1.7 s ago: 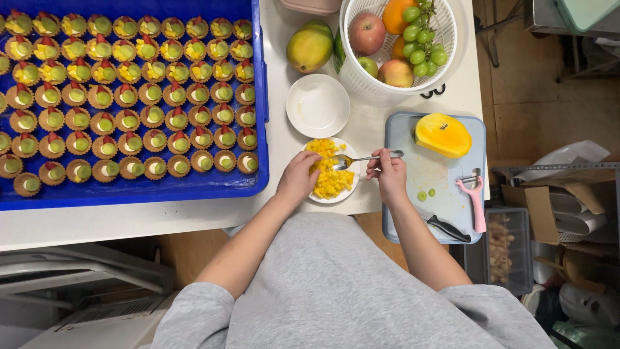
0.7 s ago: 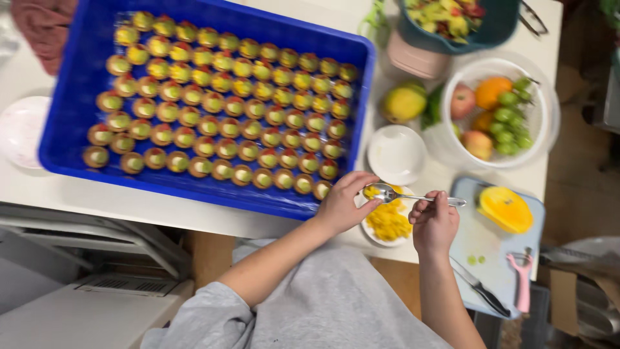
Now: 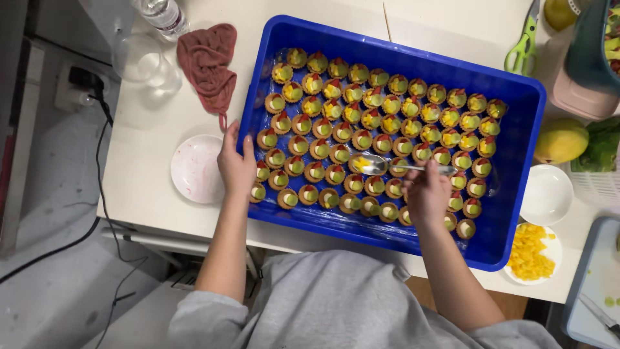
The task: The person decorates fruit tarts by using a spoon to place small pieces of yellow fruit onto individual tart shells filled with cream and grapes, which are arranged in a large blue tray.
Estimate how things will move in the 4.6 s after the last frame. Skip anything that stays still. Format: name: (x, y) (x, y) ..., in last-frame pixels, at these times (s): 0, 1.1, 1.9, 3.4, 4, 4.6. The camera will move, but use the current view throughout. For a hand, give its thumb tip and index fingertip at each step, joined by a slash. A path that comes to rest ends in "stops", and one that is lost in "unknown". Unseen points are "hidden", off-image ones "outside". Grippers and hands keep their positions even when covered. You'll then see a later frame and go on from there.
metal spoon: (399, 167) (344, 125) (338, 127) (336, 126) (317, 123) (316, 121)
spoonful of diced mango: (361, 163) (304, 118) (298, 120) (297, 118) (281, 119) (276, 120)
left hand: (248, 137)/(236, 122) (306, 148)/(283, 135) (306, 151)/(282, 137) (302, 141)/(285, 125) (304, 158)/(291, 124) (308, 160)/(289, 126)
right hand: (434, 162)/(421, 168) (371, 115)/(359, 122) (362, 119)/(351, 124) (356, 120)/(347, 125) (331, 117)/(322, 121) (329, 116)/(322, 120)

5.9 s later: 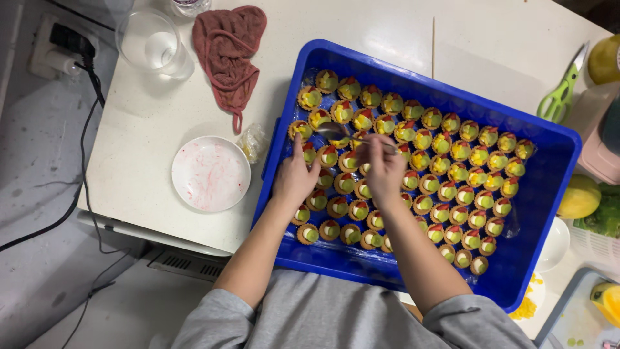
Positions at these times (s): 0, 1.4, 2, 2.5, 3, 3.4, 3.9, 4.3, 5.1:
metal spoon: (356, 139) (508, 272) (501, 268) (505, 263) (571, 338) (556, 313) (541, 295) (559, 295) (360, 166)
spoonful of diced mango: hidden hidden hidden hidden hidden hidden hidden (517, 270) (327, 161)
left hand: (317, 161)/(295, 135) (316, 168)/(293, 140) (322, 161)/(294, 137) (322, 164)/(300, 139) (310, 162)/(302, 168) (416, 240)/(419, 221) (452, 277)/(457, 260) (450, 265)/(454, 251) (310, 192)/(308, 169)
right hand: (374, 141)/(363, 141) (543, 294)/(525, 285) (538, 286)/(516, 280) (541, 282)/(519, 276) outside (581, 320)/(566, 313) (572, 295)/(551, 291) (596, 306)/(577, 302) (389, 160)/(374, 162)

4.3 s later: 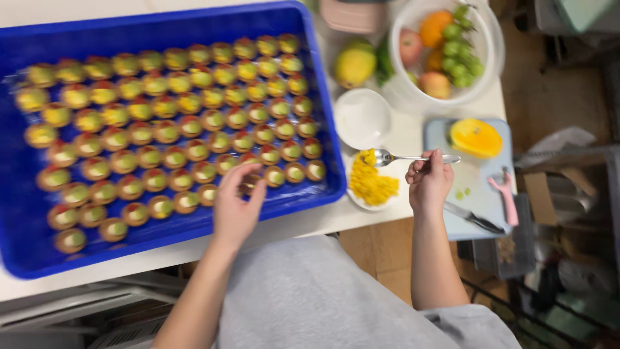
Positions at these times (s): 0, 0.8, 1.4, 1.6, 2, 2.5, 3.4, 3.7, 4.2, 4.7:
metal spoon: (411, 158) (147, 139) (131, 142) (133, 140) (136, 139) (137, 138) (138, 137) (138, 137) (137, 136) (144, 133)
spoonful of diced mango: (369, 157) (113, 152) (103, 154) (105, 153) (109, 151) (107, 152) (109, 150) (108, 150) (107, 149) (114, 146)
left hand: (262, 182)/(257, 168) (103, 189)/(95, 169) (132, 187)/(113, 164) (132, 184)/(113, 157) (135, 182)/(112, 157) (136, 186)/(115, 168) (131, 178)/(112, 154) (133, 178)/(112, 157) stops
right hand: (440, 148)/(426, 155) (162, 118)/(158, 128) (141, 125)/(142, 135) (142, 124)/(143, 135) (146, 124)/(147, 133) (148, 123)/(147, 131) (148, 123)/(148, 132) (148, 122)/(149, 131) (147, 121)/(147, 131) (157, 117)/(158, 127)

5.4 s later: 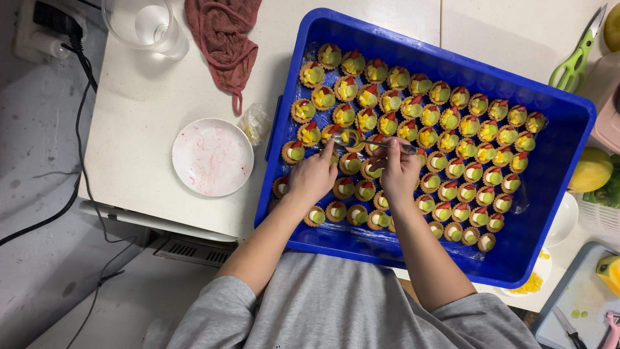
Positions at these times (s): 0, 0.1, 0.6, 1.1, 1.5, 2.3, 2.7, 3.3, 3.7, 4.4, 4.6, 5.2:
metal spoon: (372, 143) (372, 144) (382, 146) (392, 146) (388, 147) (373, 144) (384, 147) outside (558, 284) (546, 270) (553, 274) (540, 270)
spoonful of diced mango: (343, 138) (344, 138) (352, 139) (361, 137) (357, 137) (330, 139) (328, 137) hidden hidden hidden hidden hidden
left hand: (333, 165)/(328, 138) (331, 165)/(322, 138) (331, 160)/(321, 134) (339, 164)/(330, 142) (340, 163)/(331, 139) (336, 166)/(336, 138) (332, 164)/(329, 138) (381, 208)/(391, 190) (457, 247)/(467, 232) (509, 261)/(519, 247) (512, 263)/(521, 250) (485, 266)/(494, 251)
right hand: (394, 141)/(382, 142) (396, 142)/(384, 143) (409, 145)/(395, 146) (419, 146)/(405, 146) (415, 147)/(401, 146) (393, 144)/(382, 144) (407, 147)/(394, 147) outside (586, 288)/(569, 283) (582, 276)/(563, 272) (592, 283)/(571, 278) (577, 273)/(559, 270)

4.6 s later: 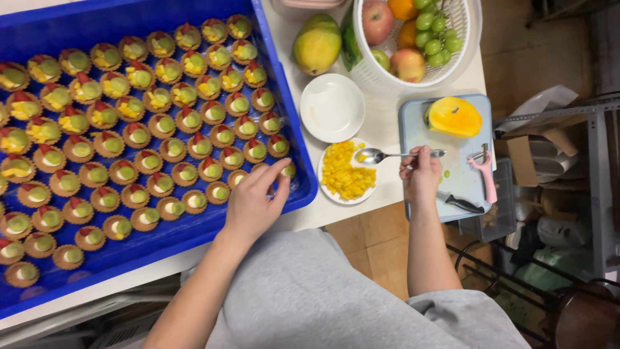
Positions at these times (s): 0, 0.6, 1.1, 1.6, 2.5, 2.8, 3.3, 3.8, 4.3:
metal spoon: (397, 155) (385, 158) (351, 139) (143, 135) (102, 150) (112, 150) (131, 148) (129, 149) (124, 149)
spoonful of diced mango: (361, 157) (352, 161) (309, 144) (104, 153) (75, 165) (83, 162) (98, 160) (102, 158) hidden
left hand: (288, 180)/(288, 161) (263, 200)/(263, 180) (230, 193)/(228, 175) (38, 211)/(23, 193) (92, 197)/(80, 173) (95, 197)/(84, 175) (80, 192)/(77, 167) (127, 190)/(122, 158) (123, 189)/(112, 163)
right hand: (427, 142)/(412, 149) (412, 141)/(398, 148) (385, 125)/(369, 134) (163, 113)/(157, 124) (109, 135)/(116, 143) (119, 132)/(125, 142) (145, 132)/(146, 141) (138, 137)/(143, 143) (130, 136)/(136, 142)

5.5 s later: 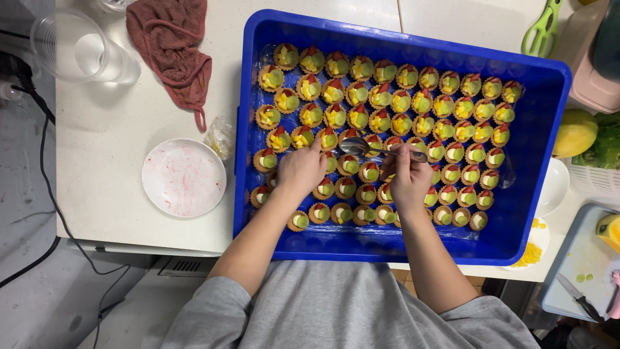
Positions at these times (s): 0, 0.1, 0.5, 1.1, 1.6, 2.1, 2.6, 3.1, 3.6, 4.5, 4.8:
metal spoon: (381, 151) (381, 151) (398, 158) (575, 246) (555, 243) (549, 225) (543, 227) (542, 216) (413, 166) (421, 173) (420, 172)
spoonful of diced mango: hidden hidden hidden hidden hidden hidden (506, 225) (496, 207) (375, 158) (384, 157) (383, 157)
left hand: (323, 156)/(317, 135) (325, 157)/(317, 139) (323, 158)/(317, 134) (362, 194)/(363, 173) (453, 235)/(458, 216) (455, 244)/(456, 226) (456, 249)/(456, 230) (464, 241)/(468, 223) (359, 199)/(354, 176) (346, 160)/(336, 140) (350, 158)/(341, 138)
right hand: (405, 149)/(392, 149) (405, 149)/(393, 149) (423, 158)/(410, 158) outside/(594, 258) (585, 242)/(566, 240) (568, 227)/(554, 225) (577, 220)/(556, 223) (583, 216)/(563, 218) (443, 166)/(430, 165) (452, 178)/(436, 176) (450, 178)/(436, 176)

